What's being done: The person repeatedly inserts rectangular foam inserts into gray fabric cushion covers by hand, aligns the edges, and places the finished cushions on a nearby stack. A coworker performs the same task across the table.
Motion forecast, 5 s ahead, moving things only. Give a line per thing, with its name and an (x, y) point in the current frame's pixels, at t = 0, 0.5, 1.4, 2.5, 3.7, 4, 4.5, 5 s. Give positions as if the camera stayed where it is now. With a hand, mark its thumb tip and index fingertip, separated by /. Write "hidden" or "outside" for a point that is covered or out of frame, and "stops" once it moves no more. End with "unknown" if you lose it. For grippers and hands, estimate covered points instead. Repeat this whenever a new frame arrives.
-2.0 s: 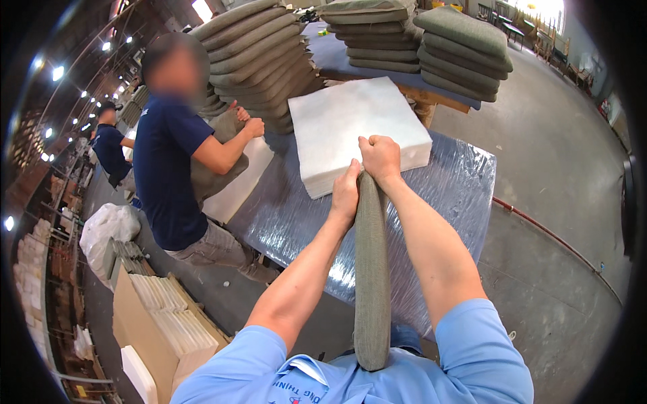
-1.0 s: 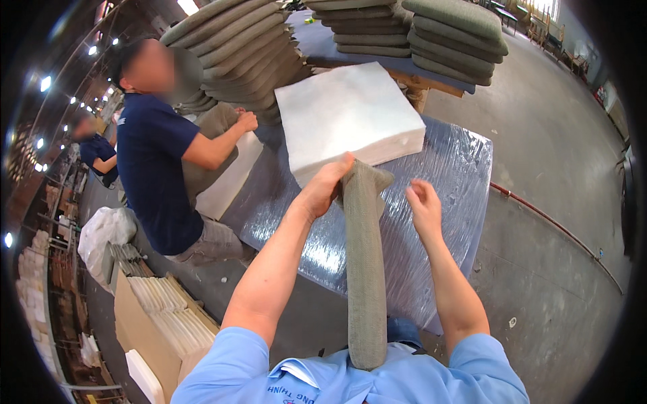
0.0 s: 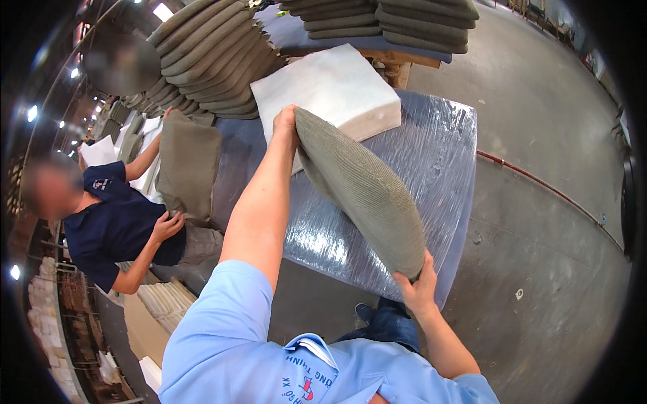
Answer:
gray-green fabric cushion: (362, 192) (341, 195) (398, 238) (375, 229) (399, 245) (408, 258) (414, 248) (404, 239)
left hand: (297, 104)/(302, 107) (307, 165)/(316, 133) (365, 243)/(357, 226) (357, 317)/(338, 250) (401, 117)/(416, 145) (412, 134)/(418, 155) (405, 139)/(410, 136) (385, 119)/(387, 116)
right hand: (394, 273)/(419, 243) (380, 188)/(357, 130) (455, 200)/(422, 209) (411, 208)/(409, 207) (414, 107)/(425, 136) (413, 114)/(422, 130) (446, 126)/(433, 142) (427, 124)/(414, 135)

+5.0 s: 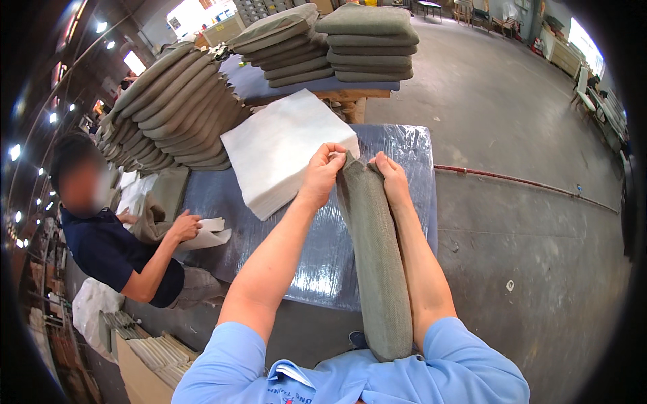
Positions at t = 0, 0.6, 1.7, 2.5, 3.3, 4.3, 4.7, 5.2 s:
gray-green fabric cushion: (376, 255) (369, 250) (363, 263) (360, 253) (348, 251) (339, 251) (367, 275) (390, 289)
left hand: (343, 154)/(344, 151) (343, 127)/(345, 139) (354, 165)/(353, 172) (325, 135)/(328, 139) (319, 130)/(336, 147) (286, 194)/(289, 195) (283, 289)/(294, 284) (335, 308)/(338, 305)
right hand: (379, 151)/(370, 163) (365, 168)/(362, 180) (346, 137)/(354, 147) (349, 160)/(341, 169) (338, 152)/(334, 158) (399, 273)/(403, 278) (429, 210)/(424, 212) (425, 220)/(431, 222)

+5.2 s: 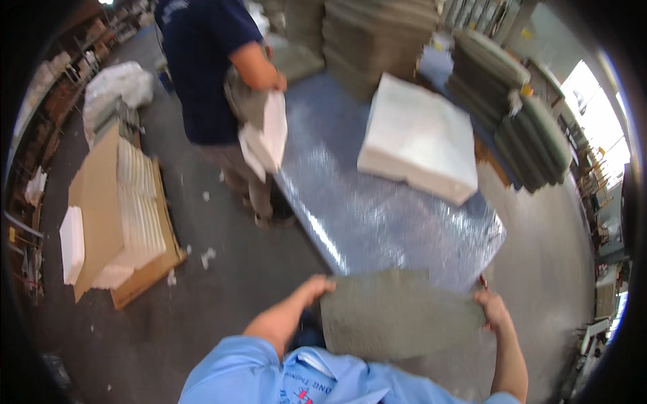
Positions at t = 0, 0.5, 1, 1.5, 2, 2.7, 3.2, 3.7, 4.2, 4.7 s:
gray-green fabric cushion: (399, 315) (386, 329) (378, 346) (372, 344) (375, 347) (377, 338) (374, 340) (412, 283) stops
left hand: (336, 286)/(336, 284) (352, 269)/(348, 267) (363, 278)/(353, 282) (362, 274)/(350, 276) (361, 283)/(346, 284) (338, 298)/(316, 298) (328, 290)/(316, 293) (386, 256)/(374, 236) (508, 295)/(494, 187) unknown
right hand: (478, 297)/(474, 301) (393, 285)/(392, 255) (374, 286)/(383, 285) (371, 283)/(380, 280) (391, 284)/(396, 281) (418, 299)/(431, 291) (426, 296)/(432, 293) (457, 304)/(469, 293) (531, 299)/(535, 290) (544, 329)/(551, 317)

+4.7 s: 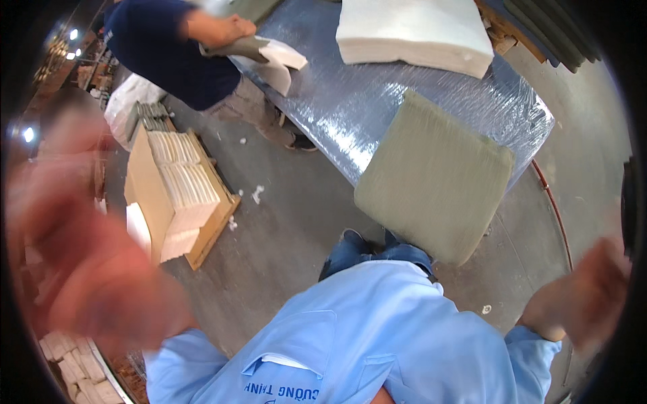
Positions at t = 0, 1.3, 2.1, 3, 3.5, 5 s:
black pouch with strap: hidden hidden hidden hidden (469, 337) (534, 295)
right hand: (575, 268)/(587, 245) (373, 289)/(362, 284) (375, 289)/(370, 281) (377, 276)/(379, 272) (464, 328)/(464, 329) (549, 334)/(549, 322)

